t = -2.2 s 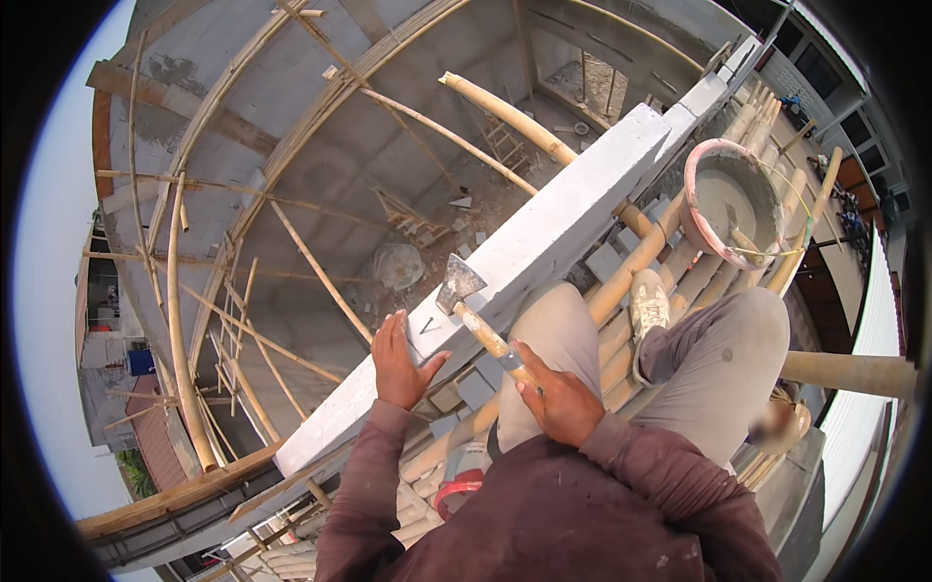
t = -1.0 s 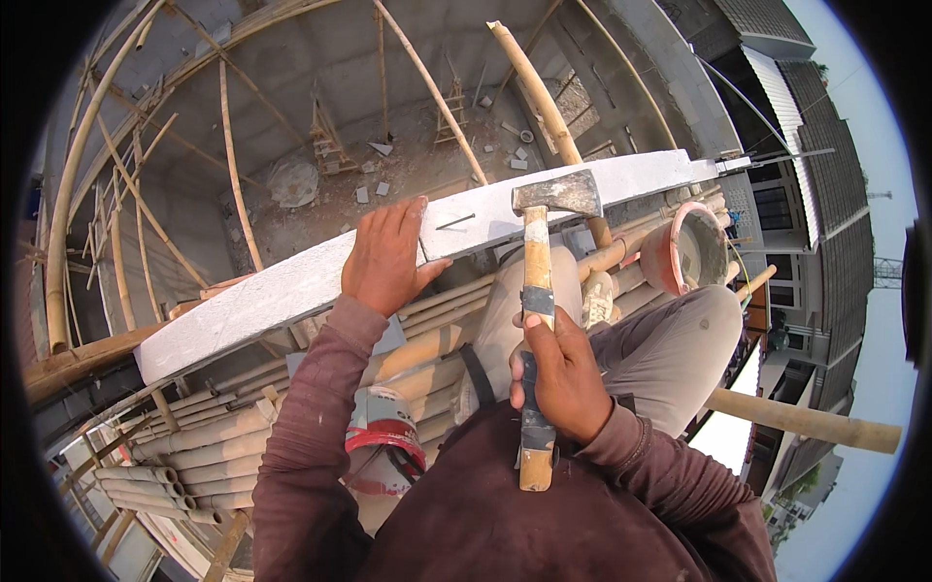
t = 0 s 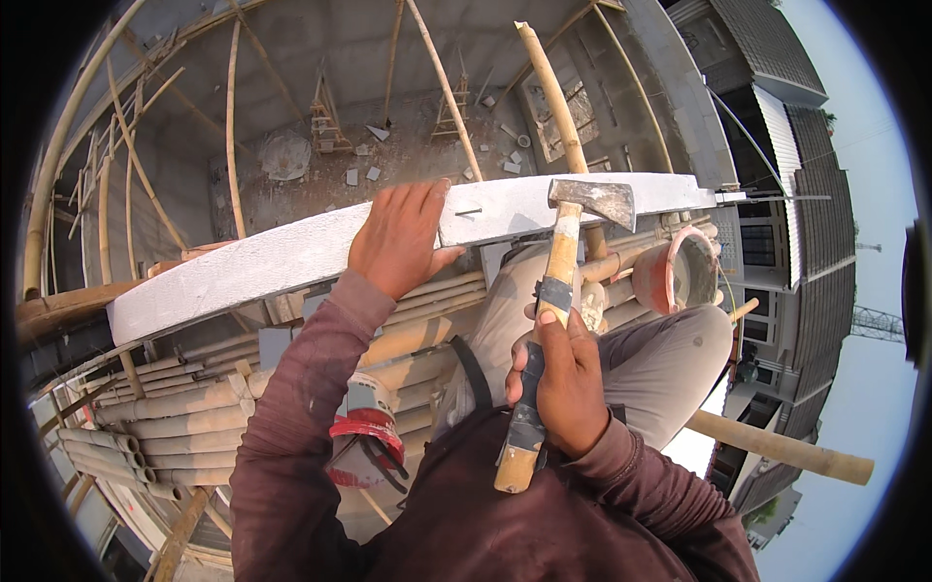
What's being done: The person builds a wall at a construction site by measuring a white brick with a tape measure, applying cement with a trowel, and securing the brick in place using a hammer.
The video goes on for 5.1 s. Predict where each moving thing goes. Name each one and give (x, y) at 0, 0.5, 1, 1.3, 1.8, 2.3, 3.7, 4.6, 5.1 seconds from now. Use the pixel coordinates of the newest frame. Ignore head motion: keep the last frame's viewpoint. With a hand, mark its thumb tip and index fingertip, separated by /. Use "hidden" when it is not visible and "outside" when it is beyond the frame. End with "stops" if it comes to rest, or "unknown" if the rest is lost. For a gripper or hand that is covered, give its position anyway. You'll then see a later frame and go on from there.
hatchet hammer with taped wooden handle: (556, 291) (528, 293) (497, 293) (497, 294) (476, 298) (477, 306) (685, 181) (592, 332) (648, 368)
left hand: (454, 253)/(445, 184) (453, 249)/(448, 181) (452, 251)/(443, 183) (453, 249)/(445, 182) (447, 250)/(441, 185) (443, 250)/(438, 185) (660, 177)/(647, 182) (602, 358)/(584, 346) (652, 388)/(652, 367)
right hand: (536, 315)/(520, 323) (523, 309)/(510, 321) (485, 320)/(479, 337) (474, 330)/(473, 343) (464, 335)/(466, 346) (468, 337)/(469, 347) (689, 284)/(687, 251) (710, 286)/(702, 288) (705, 322)/(697, 329)

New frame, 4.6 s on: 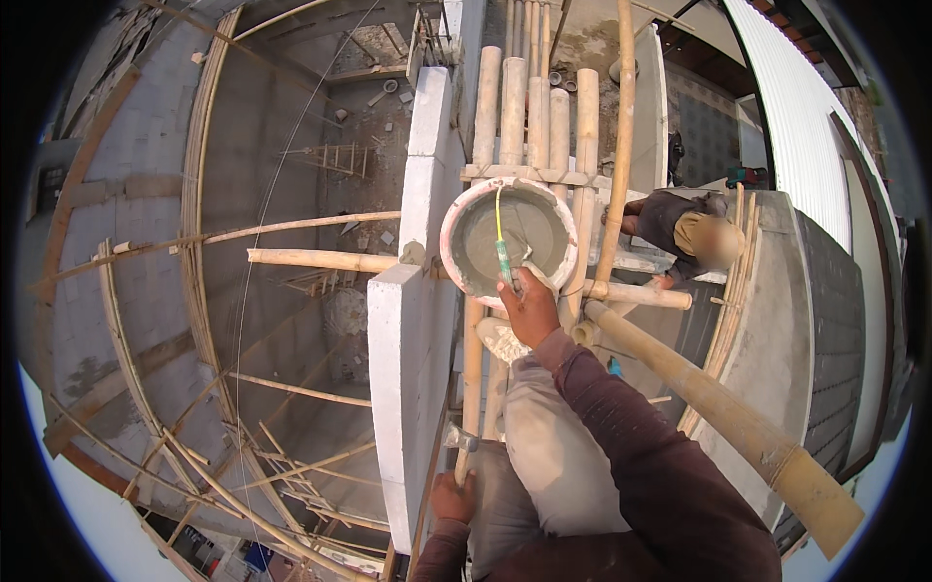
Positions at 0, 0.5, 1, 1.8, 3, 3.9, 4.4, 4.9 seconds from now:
hatchet hammer with taped wooden handle: (462, 463) (487, 473) (502, 471) (481, 472) (449, 467) (468, 471) stops
wooden-handled cement trowel: (530, 268) (530, 268) (530, 268) (521, 272) (430, 116) (420, 205) (433, 240) (541, 261)
left hand: (473, 474)/(461, 480) (493, 487)/(479, 484) (501, 487)/(490, 481) (481, 485)/(472, 481) (453, 481)/(446, 468) (473, 483)/(465, 471) (479, 478)/(472, 475) (479, 482)/(471, 481)
right hand: (507, 280)/(511, 274) (562, 266)/(569, 265) (440, 278)/(445, 269) (527, 291)/(540, 277) (429, 118)/(424, 130) (422, 209)/(413, 235) (442, 240)/(430, 267) (546, 282)/(559, 270)

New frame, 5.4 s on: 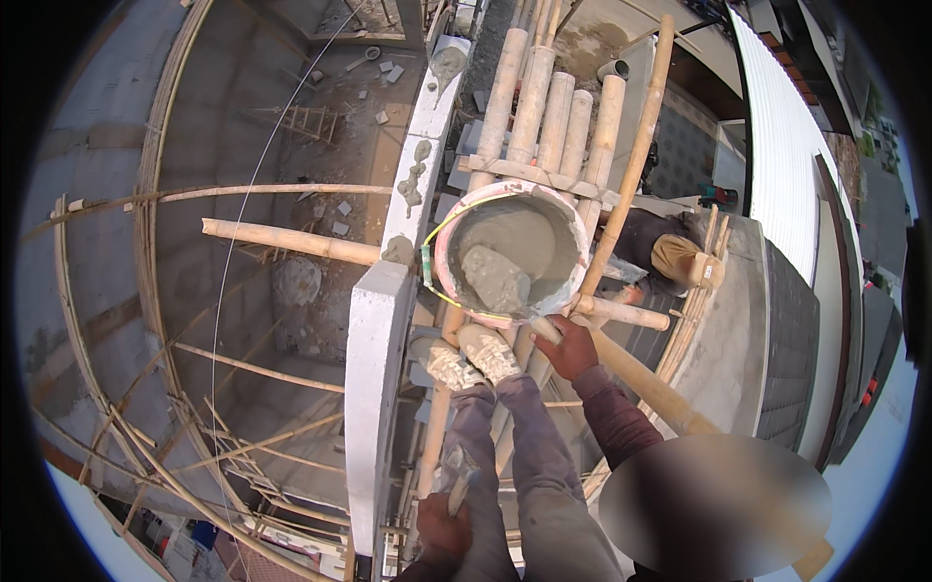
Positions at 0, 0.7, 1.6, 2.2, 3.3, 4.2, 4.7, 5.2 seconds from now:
hatchet hammer with taped wooden handle: (459, 492) (460, 493) (467, 479) (466, 484) (457, 451) (490, 328) (494, 324) (501, 327)
wooden-handled cement trowel: (520, 306) (425, 259) (426, 199) (473, 129) (522, 320) stops
left hand: (464, 503)/(456, 502) (467, 499)/(459, 503) (478, 487)/(466, 490) (477, 491)/(464, 495) (472, 463)/(461, 466) (429, 502)/(439, 511) (464, 508)/(468, 504) (484, 498)/(483, 495)
right hand: (533, 339)/(542, 322) (432, 257)/(415, 281) (433, 198)/(416, 222) (485, 137)/(503, 134) (518, 376)/(525, 342) (509, 332)/(514, 316) (513, 322)/(513, 302) (524, 310)/(525, 281)

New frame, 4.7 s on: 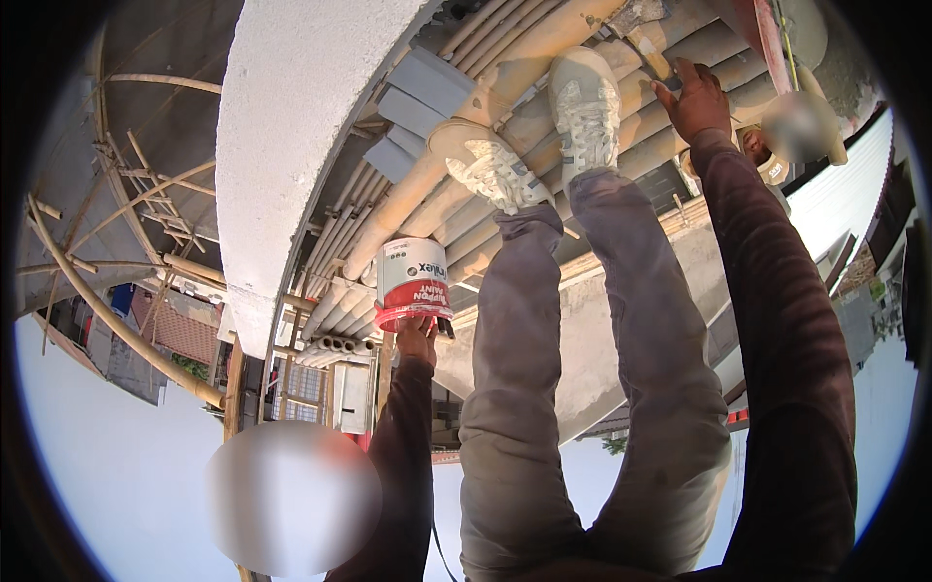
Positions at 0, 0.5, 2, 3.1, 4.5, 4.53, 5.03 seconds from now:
hatchet hammer with taped wooden handle: (654, 61) (677, 92) stops
tape measure with yellow blade: hidden hidden hidden (540, 296) (399, 563) (380, 574) (442, 20)
left hand: (412, 313)/(417, 307) (436, 300)/(434, 294) (443, 293)/(427, 285) (502, 272)/(534, 255) (368, 310)/(371, 325) (359, 312)/(362, 327) (437, 48)/(434, 103)
right hand: (655, 81)/(671, 59) (674, 79)/(689, 50) (717, 148)/(731, 139) (558, 372)/(560, 312) unknown

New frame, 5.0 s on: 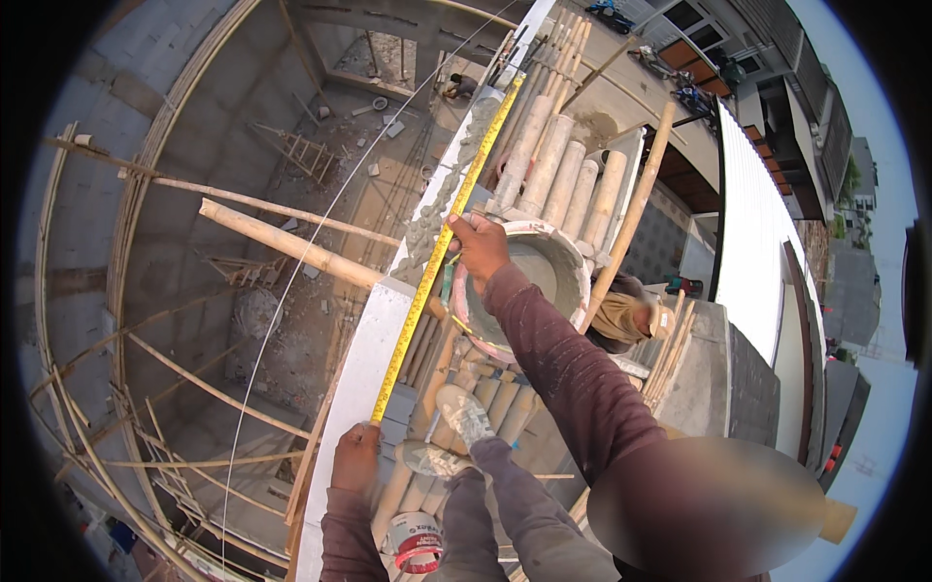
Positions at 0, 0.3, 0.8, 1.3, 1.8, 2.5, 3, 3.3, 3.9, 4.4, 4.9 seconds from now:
tape measure with yellow blade: (368, 434) (362, 425) (360, 406) stops
left hand: (373, 429)/(378, 445) (366, 419)/(364, 440) (363, 403)/(360, 419) (368, 399)/(366, 418) (369, 401)/(367, 414) (367, 409)/(364, 412) (368, 403)/(364, 410) (367, 395)/(365, 413) (368, 404)/(365, 408) (368, 404)/(365, 407) (364, 404)/(361, 401)
right hand: (445, 218)/(439, 227) (450, 180)/(446, 189) (449, 159)/(448, 169) (453, 158)/(450, 167) (462, 153)/(461, 166) (533, 562)/(548, 517) (523, 564)/(541, 516) (521, 561)/(541, 513) (519, 562)/(540, 513) (517, 563)/(538, 514) (512, 565)/(532, 518)

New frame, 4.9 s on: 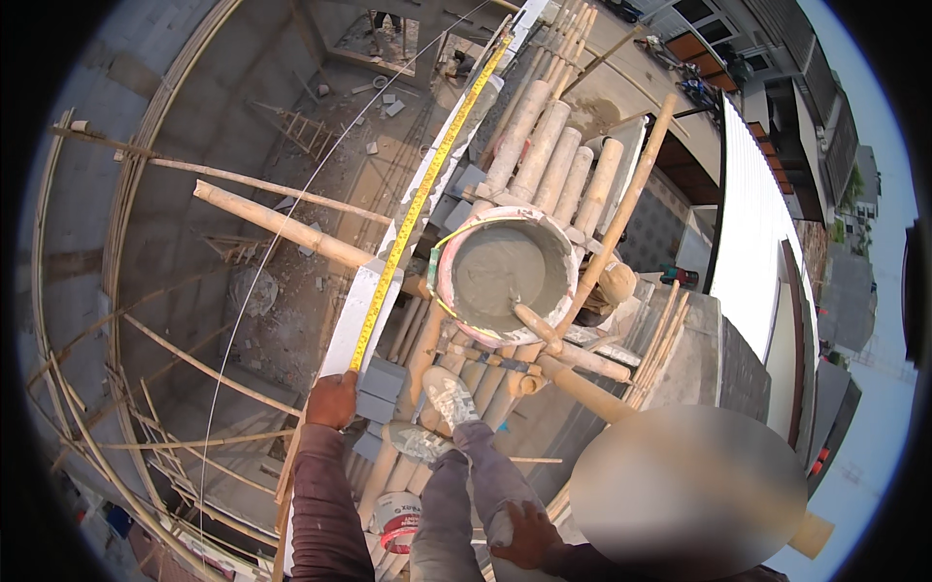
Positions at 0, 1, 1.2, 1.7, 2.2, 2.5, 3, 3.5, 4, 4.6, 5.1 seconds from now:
tape measure with yellow blade: (348, 380) (333, 399) (333, 402) (378, 454) (389, 529) hidden hidden hidden hidden hidden hidden
steel nail: hidden hidden hidden hidden hidden hidden hidden hidden (337, 443) (309, 310) (315, 317)
left hand: (349, 384)/(347, 381) (330, 390)/(336, 411) (327, 395)/(336, 409) (382, 448)/(381, 452) (395, 527)/(398, 529) (406, 558)/(415, 561) (399, 543)/(409, 545) (395, 541)/(404, 547) (348, 442)/(344, 438) (323, 292)/(310, 302) (323, 303)/(311, 311)
right hand: (491, 549)/(513, 503) (490, 551)/(514, 506) (490, 551)/(513, 506) (491, 551)/(514, 508) (496, 561)/(518, 514) (499, 561)/(520, 514) (518, 562)/(531, 512) (510, 559)/(525, 512) (496, 538)/(512, 504) (523, 309)/(525, 308) (535, 363)/(549, 348)

